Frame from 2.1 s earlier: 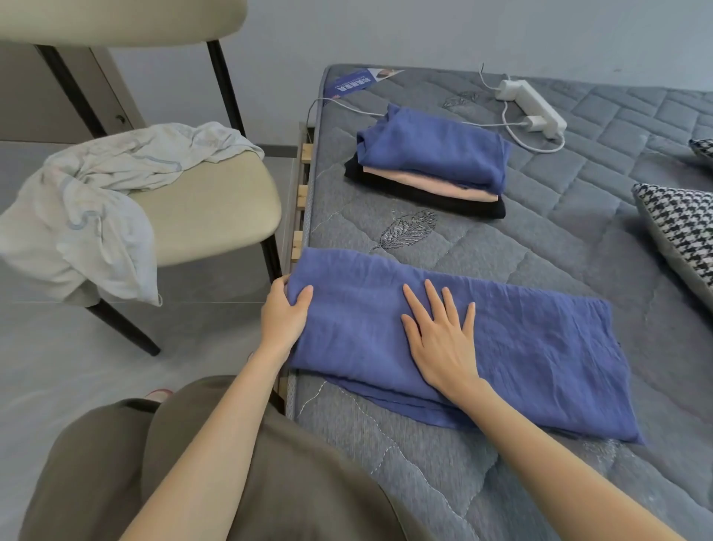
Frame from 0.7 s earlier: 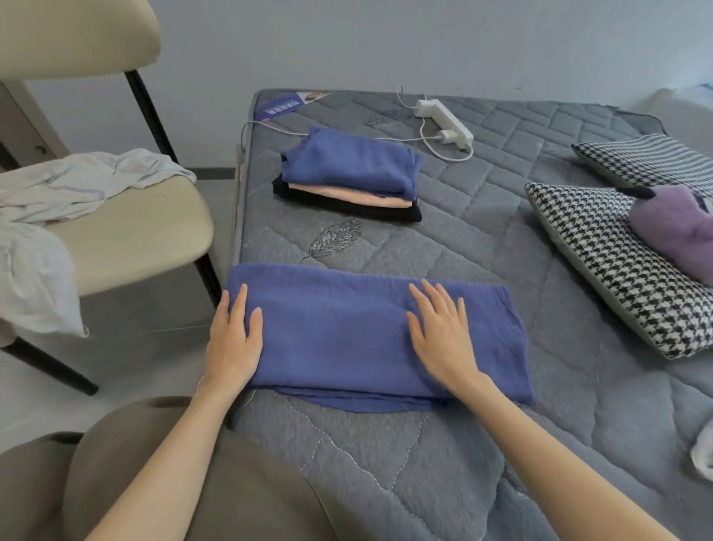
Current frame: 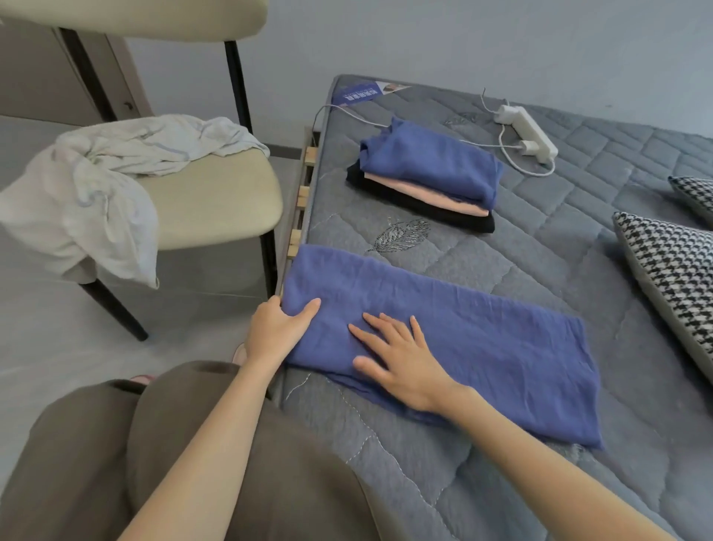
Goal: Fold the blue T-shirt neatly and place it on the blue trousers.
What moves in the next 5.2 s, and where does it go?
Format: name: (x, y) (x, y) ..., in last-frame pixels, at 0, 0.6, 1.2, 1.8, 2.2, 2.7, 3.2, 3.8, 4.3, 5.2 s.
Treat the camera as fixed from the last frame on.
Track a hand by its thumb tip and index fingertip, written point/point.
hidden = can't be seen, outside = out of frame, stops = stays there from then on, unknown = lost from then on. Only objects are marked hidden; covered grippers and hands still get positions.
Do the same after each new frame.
blue T-shirt: (437, 341) (420, 341) (425, 344) (437, 330) (466, 306) (383, 139) (416, 201) (457, 339) (436, 332) (397, 321)
left hand: (317, 297)/(298, 311) (301, 309)/(269, 300) (370, 375)/(359, 311) (359, 352)/(367, 299) (374, 283)/(405, 259) (313, 36)/(354, 10) (358, 178)/(403, 155) (477, 396)/(508, 388) (382, 340)/(407, 352) (327, 302)/(345, 302)
right hand: (355, 357)/(351, 323) (359, 271)/(378, 271) (376, 269)/(396, 279) (397, 235)/(399, 249) (445, 167)/(460, 188) (483, 7)/(469, 17) (530, 132)/(514, 134) (596, 314)/(584, 307) (500, 260)/(497, 257) (421, 248)/(425, 244)

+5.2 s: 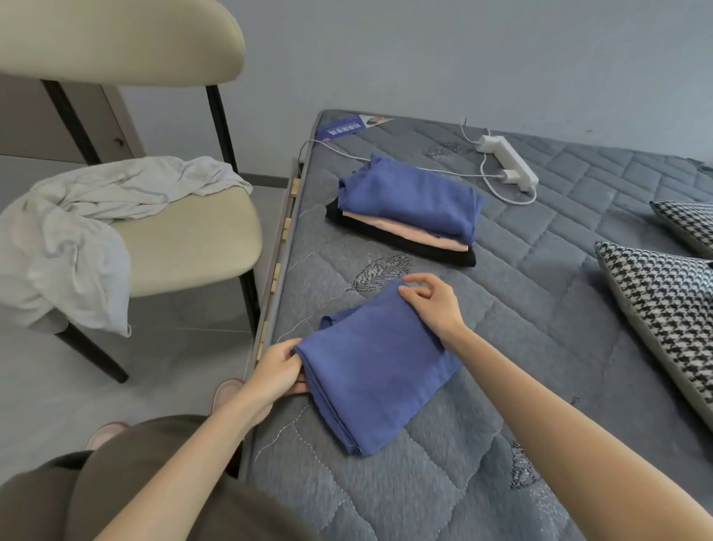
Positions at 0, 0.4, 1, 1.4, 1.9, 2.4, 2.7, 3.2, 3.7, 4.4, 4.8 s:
blue T-shirt: (377, 365) (374, 360) (372, 362) (378, 361) (378, 361) (378, 361) (381, 365) (380, 369) (418, 262) (410, 187) (404, 195)
left hand: (302, 349)/(320, 348) (296, 352)/(307, 345) (285, 351)/(291, 325) (378, 351)/(357, 316) (362, 346)/(330, 316) (372, 322)/(352, 300) (378, 317)/(348, 318) (378, 313)/(368, 333) (393, 235)/(390, 231) (414, 183)/(404, 188) (380, 188)/(383, 200)
right hand: (399, 288)/(403, 283) (400, 286)/(411, 290) (425, 310)/(432, 306) (377, 328)/(364, 306) (404, 318)/(396, 295) (464, 363)/(475, 358) (427, 374)/(419, 372) (428, 347)/(427, 339) (455, 203)/(461, 214) (402, 138)/(402, 138) (421, 166)/(423, 158)

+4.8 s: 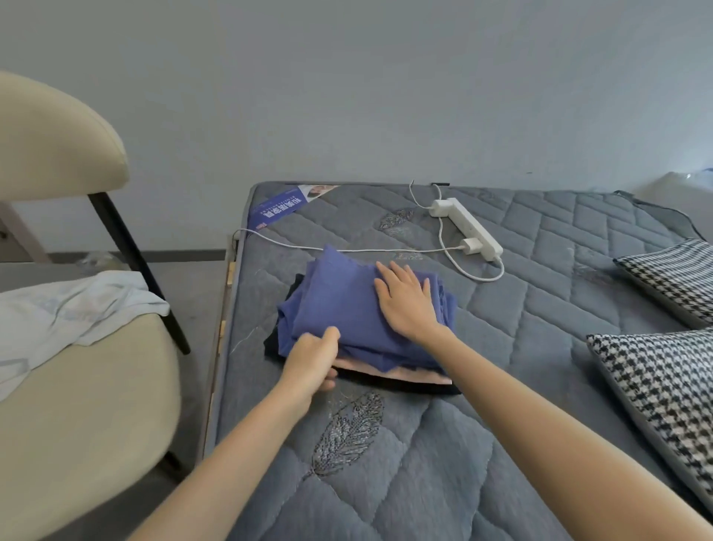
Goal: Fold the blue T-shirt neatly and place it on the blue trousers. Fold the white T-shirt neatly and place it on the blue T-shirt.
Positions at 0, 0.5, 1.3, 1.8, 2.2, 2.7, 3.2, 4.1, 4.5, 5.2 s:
white T-shirt: (61, 318) (61, 318) (61, 318) (61, 318) (61, 318) (61, 318) outside outside outside hidden
left hand: (332, 330)/(337, 346) (354, 301)/(341, 276) (318, 324)/(297, 303) (178, 354)/(182, 324) outside outside outside unknown
right hand: (379, 279)/(379, 262) (385, 304)/(388, 281) (421, 322)/(435, 307) (336, 338)/(329, 314) (135, 475)/(128, 449) outside outside unknown

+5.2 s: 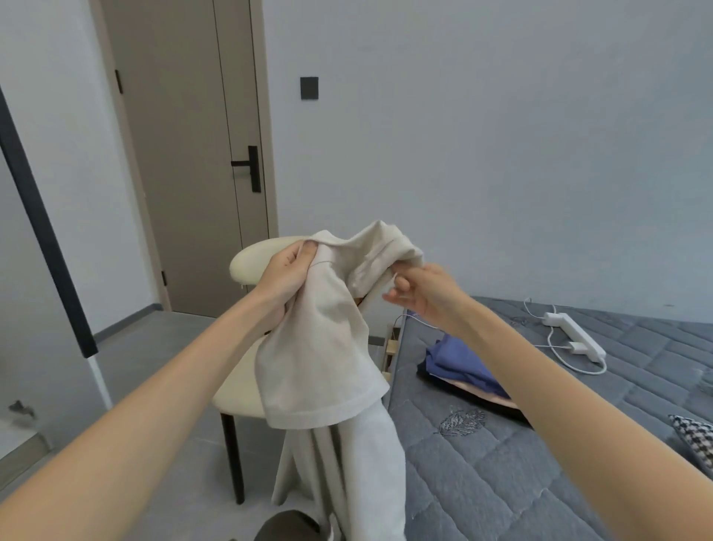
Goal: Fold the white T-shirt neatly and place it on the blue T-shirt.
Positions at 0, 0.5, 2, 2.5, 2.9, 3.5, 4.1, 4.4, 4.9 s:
white T-shirt: (334, 374) (353, 359) (316, 376) (327, 359) (394, 280) outside (553, 510) (532, 493) (528, 493)
left hand: (315, 236)/(332, 249) (318, 253)/(326, 271) (311, 177)/(315, 205) (256, 188)/(249, 209) (271, 71)/(275, 90) outside (448, 338)/(441, 356) (454, 350)/(450, 361) (465, 365)/(468, 372)
right hand: (389, 271)/(385, 271) (395, 189)/(386, 189) (348, 381)/(341, 364) (441, 222)/(450, 240) (565, 16)/(585, 61) unknown

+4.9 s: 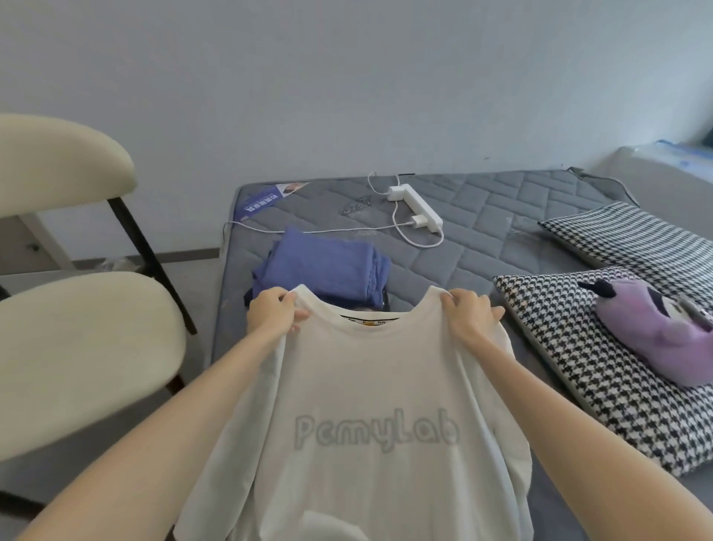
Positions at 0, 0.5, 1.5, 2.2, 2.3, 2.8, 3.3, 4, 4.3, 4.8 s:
white T-shirt: (373, 441) (367, 456) (360, 485) (352, 489) (348, 485) (339, 450) (357, 453) (350, 469) (361, 466) (340, 461)
left hand: (291, 295)/(297, 303) (338, 365)/(343, 338) (227, 419)/(229, 408) (165, 462)/(157, 482) (136, 434)/(141, 443) (97, 399)/(100, 408) (146, 438)/(147, 440) (112, 476)/(128, 476) (139, 503)/(154, 503) (178, 508)/(182, 520)
right hand: (454, 291)/(447, 304) (394, 354)/(396, 330) (336, 383)/(330, 374) (261, 389)/(261, 393) (252, 376)/(253, 376) (235, 389)/(236, 360) (237, 391)/(237, 362) (215, 413)/(212, 389) (221, 438)/(215, 416) (191, 416)/(182, 403)

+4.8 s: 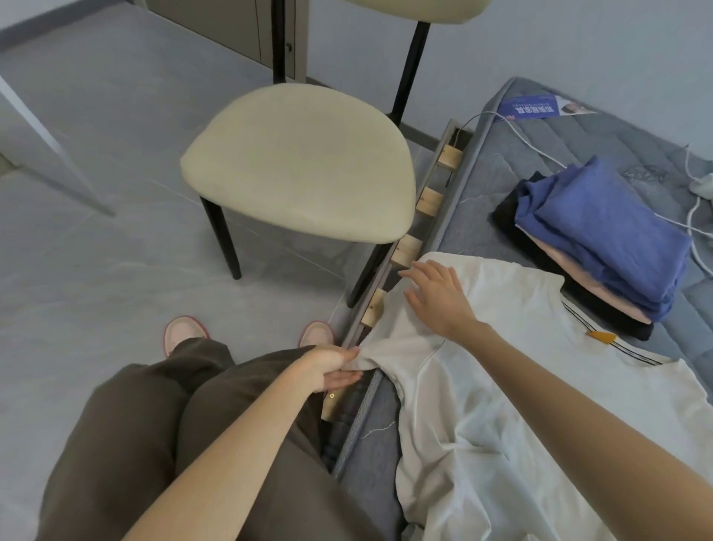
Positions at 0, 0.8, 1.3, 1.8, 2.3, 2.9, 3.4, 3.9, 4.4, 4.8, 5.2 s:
white T-shirt: (540, 435) (529, 426) (552, 452) (569, 469) (567, 461) (558, 439) (553, 455) (554, 456) (555, 464) stops
left hand: (362, 350)/(357, 359) (345, 311)/(344, 302) (447, 331)/(442, 292) (451, 409)/(463, 361) (427, 380)/(429, 374) (402, 371)/(408, 373) (436, 374)/(438, 365) (442, 386)/(446, 374) (462, 395)/(466, 392) (474, 397)/(471, 397) (483, 405)/(477, 404)
right hand: (409, 288)/(402, 269) (398, 252)/(387, 240) (492, 260)/(478, 241) (547, 313)/(540, 311) (475, 266)/(479, 264) (468, 244)/(463, 249) (504, 291)/(515, 294) (535, 295)/(539, 300) (529, 317)/(527, 327) (537, 311)/(528, 318) (540, 303)/(537, 308)

